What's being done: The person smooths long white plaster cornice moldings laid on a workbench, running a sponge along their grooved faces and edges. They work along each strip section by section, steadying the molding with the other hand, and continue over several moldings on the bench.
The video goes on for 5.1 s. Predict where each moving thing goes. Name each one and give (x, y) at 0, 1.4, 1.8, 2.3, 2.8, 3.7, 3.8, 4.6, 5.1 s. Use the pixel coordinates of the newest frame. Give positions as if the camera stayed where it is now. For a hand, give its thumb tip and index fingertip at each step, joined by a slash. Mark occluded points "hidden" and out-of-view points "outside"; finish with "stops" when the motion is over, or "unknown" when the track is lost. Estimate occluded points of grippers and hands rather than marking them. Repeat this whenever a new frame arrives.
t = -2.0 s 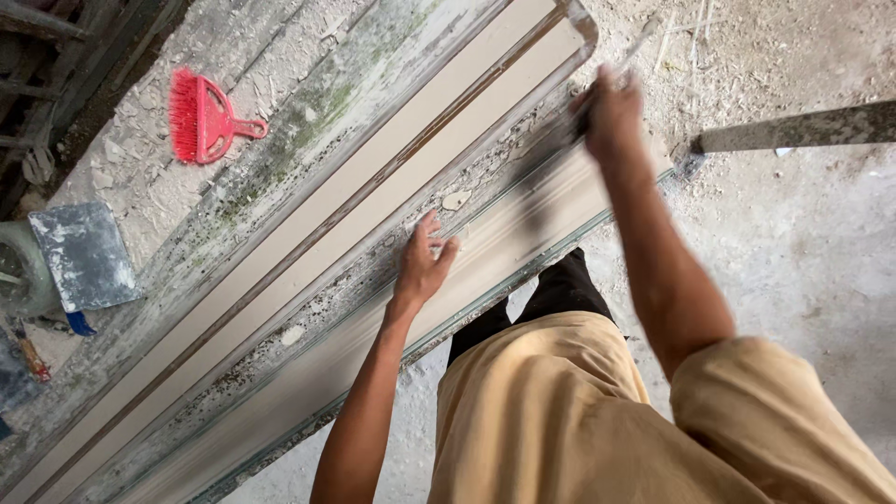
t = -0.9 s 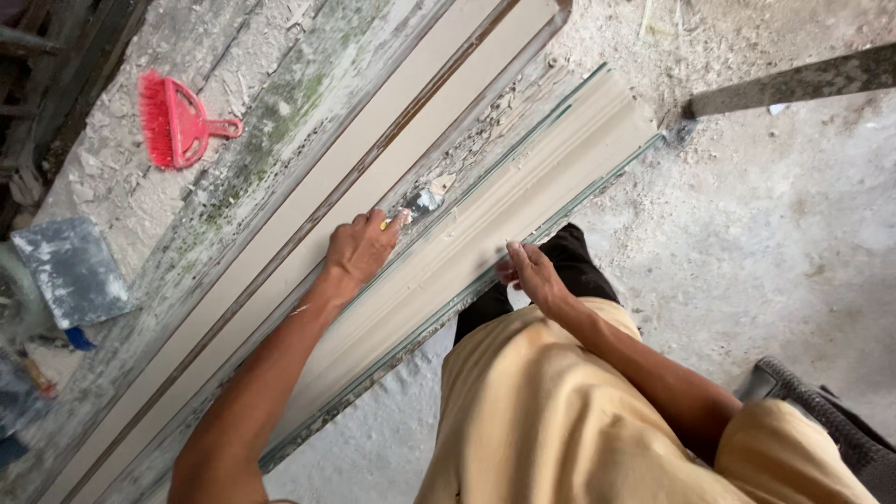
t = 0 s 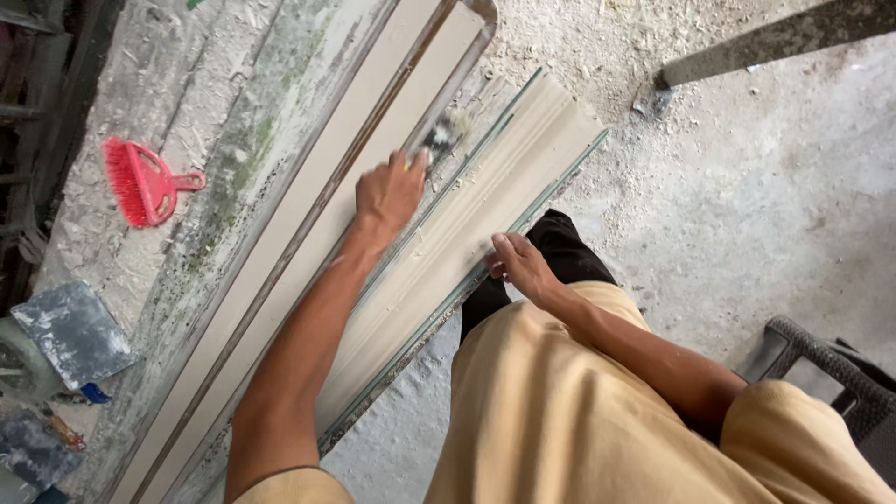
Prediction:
metal scraper with dark handle: (431, 148) (364, 254) (480, 86) (407, 195) (406, 195) (457, 118) (437, 178) (447, 122) outside
left hand: (410, 188)/(414, 168) (369, 275)/(366, 251) (478, 115)/(472, 87) (413, 228)/(402, 204) (410, 225)/(406, 195) (451, 168)/(450, 143) (437, 206)/(433, 179) (444, 158)/(449, 130) (506, 104)/(471, 69)
right hand: (498, 236)/(491, 248) (521, 221)/(513, 235) (507, 231)/(501, 238) (520, 221)/(511, 228) (516, 223)/(509, 235) (541, 196)/(531, 207) (553, 185)/(542, 196) (571, 130)/(554, 143) (457, 9)/(460, 30)

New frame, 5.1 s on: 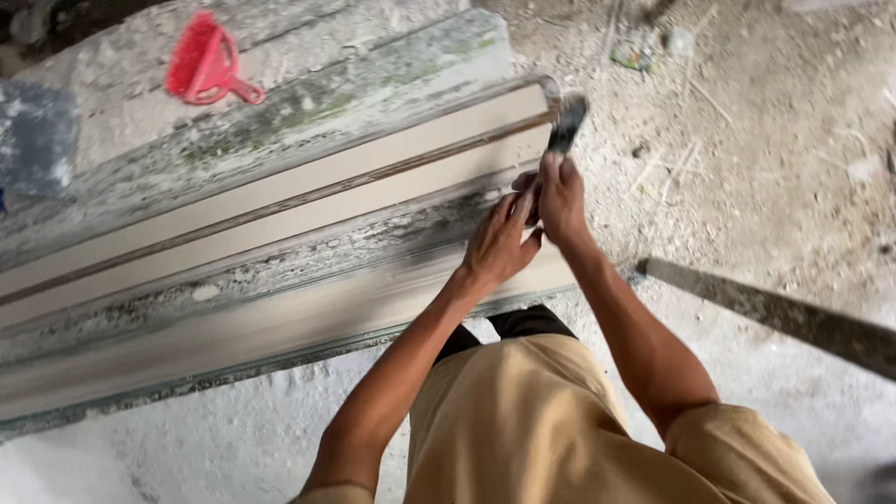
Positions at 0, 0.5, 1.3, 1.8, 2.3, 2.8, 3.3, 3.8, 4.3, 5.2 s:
metal scraper with dark handle: (557, 143) (444, 43) (517, 52) (515, 53) (511, 138) (631, 257) (614, 271) (599, 246) (627, 213) (482, 188)
long plaster cornice in green-edged mold: (287, 328) (287, 328) (287, 328) (287, 328) (287, 328) (287, 328) (282, 316) (288, 291) (299, 283) (281, 297)
left hand: (537, 235)/(530, 194) (434, 263)/(407, 234) (397, 281)/(374, 259) (395, 290)/(375, 269) (382, 321)/(363, 306) (388, 327)/(349, 302) (391, 320)/(355, 290) (377, 300)/(333, 281) (368, 290)/(311, 289) (393, 268)/(314, 264)
right hand: (546, 149)/(537, 161) (433, 28)/(436, 39) (505, 8)/(507, 20) (503, 20)/(505, 35) (513, 150)/(515, 141) (601, 244)/(603, 252) (607, 242)/(587, 244) (587, 220)/(567, 218) (608, 198)/(607, 196) (485, 190)/(491, 185)

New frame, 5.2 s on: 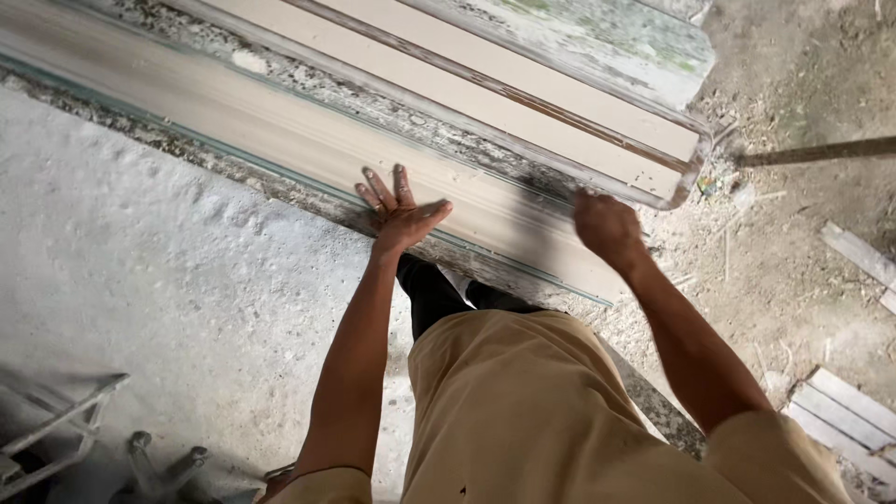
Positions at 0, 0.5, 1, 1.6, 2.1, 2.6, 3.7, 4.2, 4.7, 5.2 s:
metal scraper with dark handle: (577, 200) (670, 280) (660, 239) (503, 146) (508, 140) (293, 25) outside (221, 25) outside outside
long plaster cornice in green-edged mold: (308, 146) outside stops
left hand: (459, 206)/(396, 147) (455, 215)/(402, 169) (449, 230)/(390, 176) (444, 221)/(387, 167) (373, 186)/(302, 142) (368, 184)/(306, 133) (248, 145)/(207, 99) (58, 54)/outside (41, 57)/outside outside
right hand: (581, 203)/(584, 203) (669, 271)/(674, 271) (630, 236)/(623, 222) (498, 166)/(464, 149) (488, 156)/(470, 147) (281, 53)/(268, 51) (155, 8)/(145, 6) (208, 40)/(188, 34) outside outside

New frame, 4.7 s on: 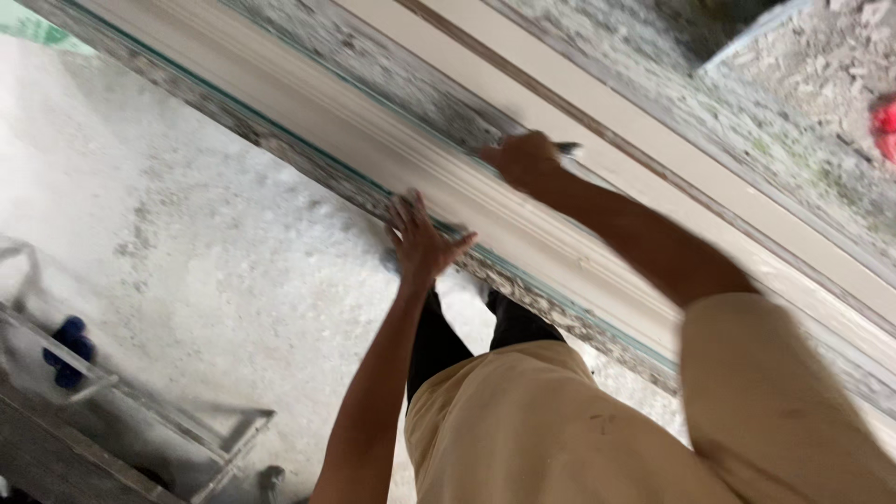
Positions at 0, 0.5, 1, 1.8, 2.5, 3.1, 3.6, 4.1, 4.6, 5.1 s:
metal scraper with dark handle: (529, 150) (488, 129) (400, 77) outside outside (289, 32) outside outside outside outside
left hand: (474, 235)/(412, 190) (340, 142)/(270, 80) (296, 139)/(258, 92) (167, 65)/outside (132, 63)/(127, 7) (140, 72)/(129, 13) (132, 66)/(130, 16) (136, 74)/(131, 17) (135, 67)/(132, 19) (57, 21)/(112, 17)
right hand: (505, 164)/(490, 157) (470, 141)/(441, 128) (384, 92)/(361, 80) outside outside (272, 26)/(288, 33) outside outside outside outside

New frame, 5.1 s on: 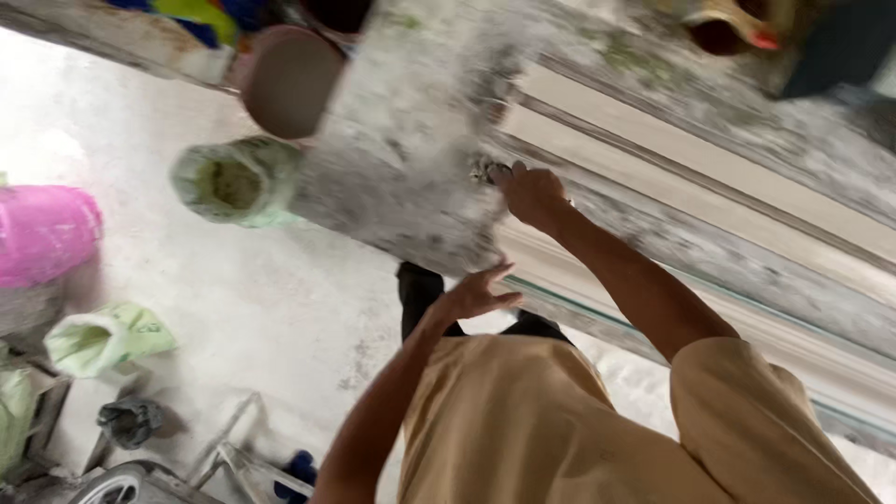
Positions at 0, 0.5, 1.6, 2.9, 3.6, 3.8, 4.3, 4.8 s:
metal scraper with dark handle: (501, 172) (321, 169) (304, 241) (508, 294) (502, 277) (522, 284) (664, 375) (585, 366)
left hand: (516, 298)/(506, 261) (283, 181)/(277, 176) (275, 194)/(299, 199) (468, 272)/(470, 257) (473, 277)/(476, 253) (469, 271)/(471, 245) (484, 293)/(501, 277) (420, 267)/(413, 257)
right hand: (516, 194)/(503, 175) (331, 180)/(318, 155) (316, 249)/(326, 242) (495, 306)/(490, 287) (518, 293)/(502, 267) (530, 300)/(516, 276) (632, 356)/(636, 346) (588, 365)/(588, 361)

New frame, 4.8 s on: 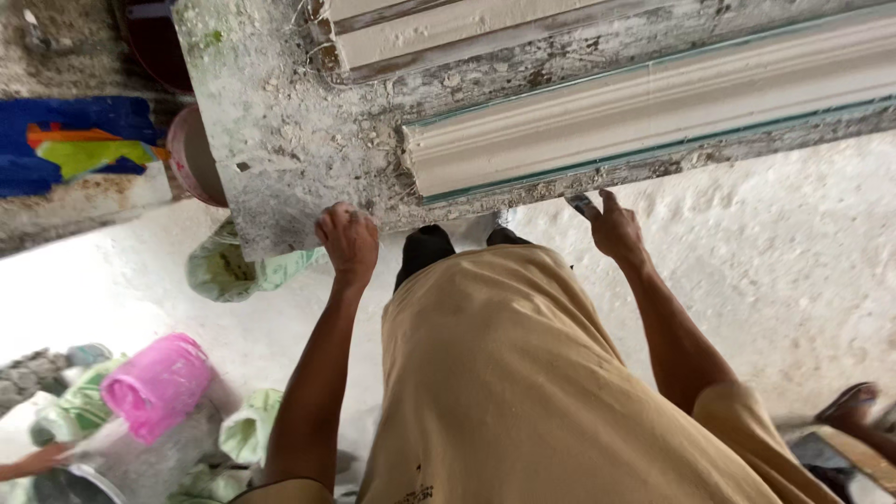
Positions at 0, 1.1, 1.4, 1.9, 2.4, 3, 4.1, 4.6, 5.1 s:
metal scraper with dark handle: (588, 210) (440, 180) (513, 170) (457, 202) (428, 214) (423, 201) (426, 196) (424, 204) (430, 225)
left hand: (371, 220)/(360, 216) (402, 207)/(391, 184) (400, 194)/(393, 171) (406, 188)/(415, 180) (420, 171)/(428, 169) (434, 171)/(432, 167) (435, 173)/(435, 160) (426, 163)/(418, 157) (415, 174)/(415, 175)
right hand: (587, 208)/(591, 204) (465, 191)/(452, 177) (521, 175)/(504, 165) (453, 213)/(455, 212) (425, 223)/(431, 230) (415, 208)/(422, 206) (412, 208)/(424, 206) (421, 216)/(432, 206) (426, 194)/(431, 199)

